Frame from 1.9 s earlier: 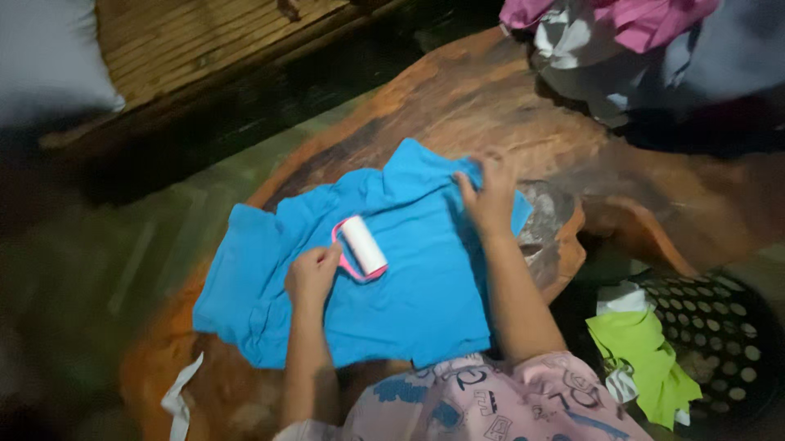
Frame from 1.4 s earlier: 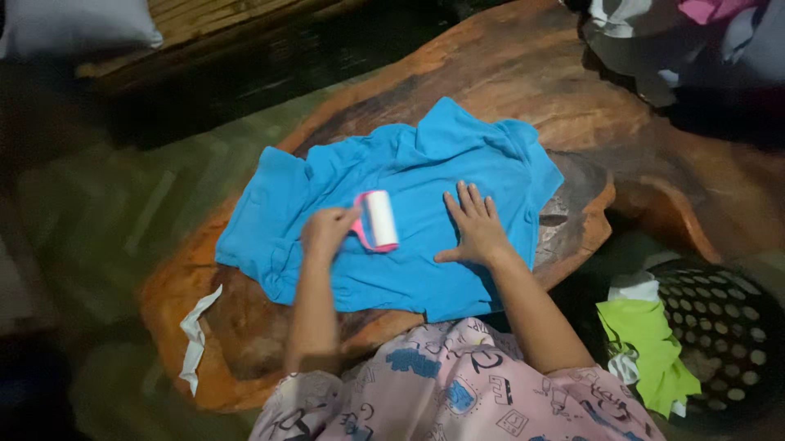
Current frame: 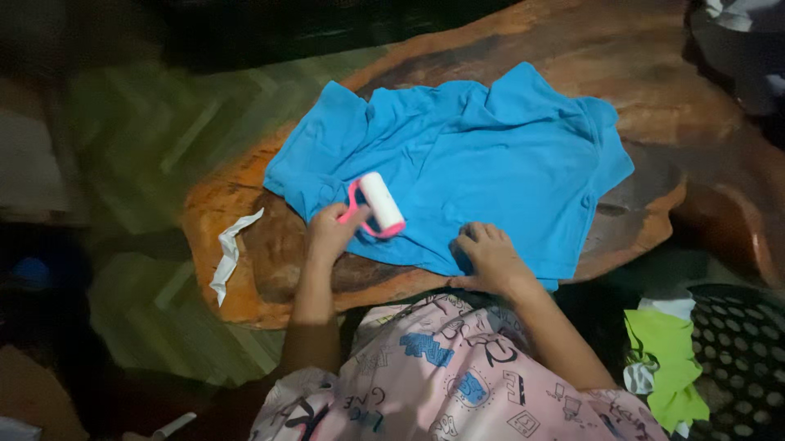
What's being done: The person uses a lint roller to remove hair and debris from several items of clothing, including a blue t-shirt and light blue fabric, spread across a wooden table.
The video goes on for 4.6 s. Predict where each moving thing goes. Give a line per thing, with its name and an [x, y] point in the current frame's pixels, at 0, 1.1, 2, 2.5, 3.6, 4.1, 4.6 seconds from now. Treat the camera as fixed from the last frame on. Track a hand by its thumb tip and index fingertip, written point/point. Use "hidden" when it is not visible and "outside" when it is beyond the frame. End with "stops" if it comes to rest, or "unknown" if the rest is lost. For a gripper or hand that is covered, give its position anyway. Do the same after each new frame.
pink lint roller: [374, 207] [408, 182] [318, 186] [299, 199] [318, 230] [310, 230] [296, 224]
bright blue t-shirt: [454, 178] [441, 186] [482, 151] [473, 150] [457, 134] [458, 132] [463, 130]
left hand: [368, 210]/[349, 220] [407, 205]/[395, 198] [333, 215]/[324, 207] [309, 223]/[299, 219] [328, 255]/[312, 256] [322, 254]/[309, 251] [307, 246]/[296, 250]
right hand: [455, 283]/[455, 245] [473, 129]/[481, 125] [366, 231]/[377, 203] [354, 287]/[346, 282] [324, 164]/[333, 160] [330, 152]/[336, 149] [336, 177]/[326, 156]

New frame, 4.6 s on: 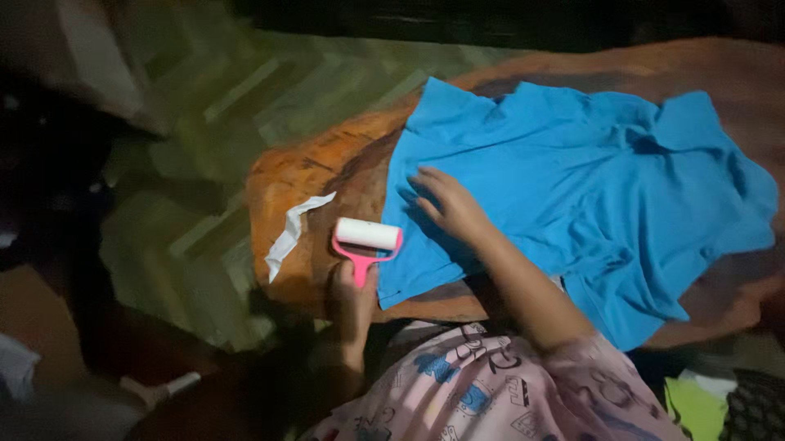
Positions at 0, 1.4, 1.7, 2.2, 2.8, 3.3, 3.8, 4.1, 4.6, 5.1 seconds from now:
pink lint roller: [367, 243] [452, 242] [460, 254] [414, 263] [452, 260] [458, 266] [424, 269] [455, 251] [458, 247] [541, 239]
bright blue t-shirt: [577, 190] [548, 222] [560, 219] [558, 215] [553, 219] [556, 222] [557, 219] [557, 227] [548, 235] [533, 243]
left hand: [374, 269]/[361, 269] [434, 235]/[421, 235] [447, 239]/[427, 249] [406, 243]/[388, 260] [438, 244]/[424, 249] [455, 249]/[435, 262] [411, 257]/[400, 266] [441, 238]/[425, 249] [446, 231]/[428, 242] [527, 226]/[507, 234]
right hand: [421, 204]/[416, 181] [545, 324]/[542, 314] [511, 302]/[515, 287] [495, 305]/[524, 254] [558, 292]/[570, 267] [555, 302]/[565, 277] [516, 324]/[520, 320] [507, 330]/[511, 328] [525, 272]/[557, 242] [583, 228]/[600, 228]

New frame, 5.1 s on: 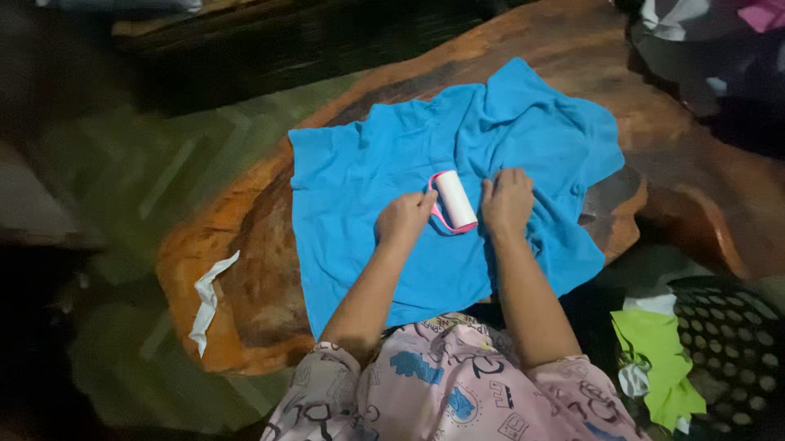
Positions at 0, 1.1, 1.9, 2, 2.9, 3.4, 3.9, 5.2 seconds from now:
pink lint roller: [450, 202] [393, 215] [391, 228] [401, 226] [312, 211] [335, 231] [355, 232] [346, 221]
bright blue t-shirt: [448, 208] [451, 204] [454, 196] [459, 194] [452, 194] [452, 211] [458, 218] [458, 229]
left hand: [432, 194]/[422, 207] [376, 206]/[369, 220] [371, 218]/[366, 225] [384, 215]/[375, 231] [324, 233]/[304, 228] [327, 244]/[332, 244] [336, 234]/[337, 237] [329, 205]/[324, 224]
right hand: [483, 181]/[497, 176] [479, 185]/[501, 176] [491, 180]/[508, 173] [492, 178]/[510, 172] [456, 209]/[456, 203] [446, 209]/[443, 199] [444, 254]/[462, 178] [417, 201]/[422, 163]

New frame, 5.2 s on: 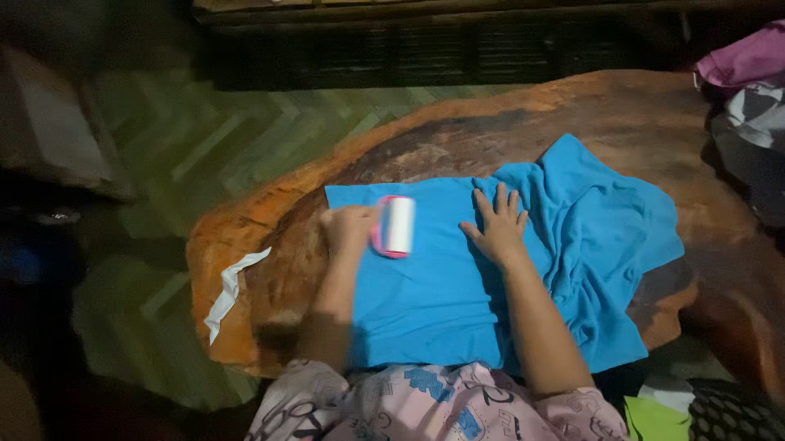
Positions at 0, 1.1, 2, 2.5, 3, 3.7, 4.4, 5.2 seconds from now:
pink lint roller: [392, 227] [405, 213] [479, 210] [450, 232] [377, 243] [397, 239] [452, 167] [375, 212]
bright blue t-shirt: [497, 263] [495, 262] [483, 259] [490, 250] [487, 250] [483, 254] [477, 258] [462, 268]
left hand: [381, 207]/[369, 224] [390, 196]/[378, 213] [471, 188]/[457, 201] [438, 218]/[428, 229] [365, 225]/[354, 242] [388, 218]/[375, 238] [444, 190]/[434, 181] [369, 240]/[360, 234]
right hand: [463, 226]/[479, 191] [454, 206]/[454, 193] [516, 198]/[518, 181] [505, 197]/[509, 181] [509, 196]/[513, 179] [508, 200]/[511, 184] [482, 266]/[482, 262] [533, 187]/[547, 185]

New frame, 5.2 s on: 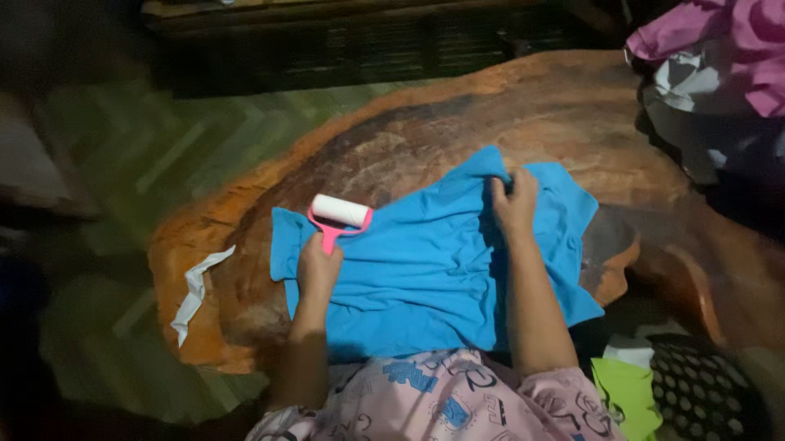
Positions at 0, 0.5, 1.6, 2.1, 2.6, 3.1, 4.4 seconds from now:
pink lint roller: [339, 217] [351, 221] [422, 250] [454, 249] [365, 239] [414, 199] [749, 399]
bright blue t-shirt: [429, 263] [430, 283] [438, 279] [436, 272] [435, 271] [416, 255] outside
left hand: [336, 246]/[326, 241] [351, 252]/[336, 240] [411, 245]/[393, 259] [443, 246]/[420, 256] [358, 253]/[344, 257] [412, 236]/[400, 222] [707, 437]/[707, 420]
right hand: [489, 176]/[502, 173] [500, 249]/[526, 233] [515, 221]/[526, 221] [513, 219]/[523, 220] [508, 228]/[533, 214] [457, 308]/[464, 295] outside

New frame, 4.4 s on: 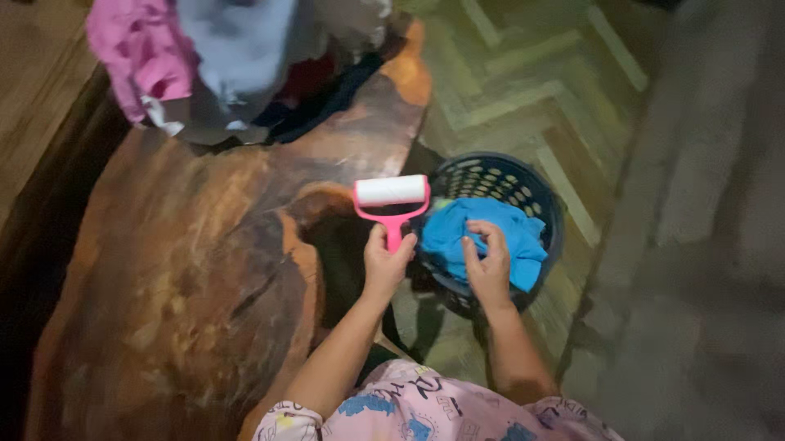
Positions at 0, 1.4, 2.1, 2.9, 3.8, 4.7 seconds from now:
pink lint roller: [391, 201] [129, 307] outside [138, 410] [129, 428] outside
bright blue t-shirt: [485, 241] [421, 223] stops
light blue garment: [239, 55] [216, 77] [163, 202] [151, 325] [154, 401] [162, 429]
left hand: [413, 237]/[404, 231] [182, 300]/[166, 300] [110, 427]/outside [183, 399]/[179, 402] [181, 413]/[169, 425] outside
right hand: [466, 238]/[473, 230] [190, 236]/[208, 249] [165, 394]/[171, 391] [204, 344]/[186, 324] [210, 313]/[210, 300] [186, 338]/[188, 338]

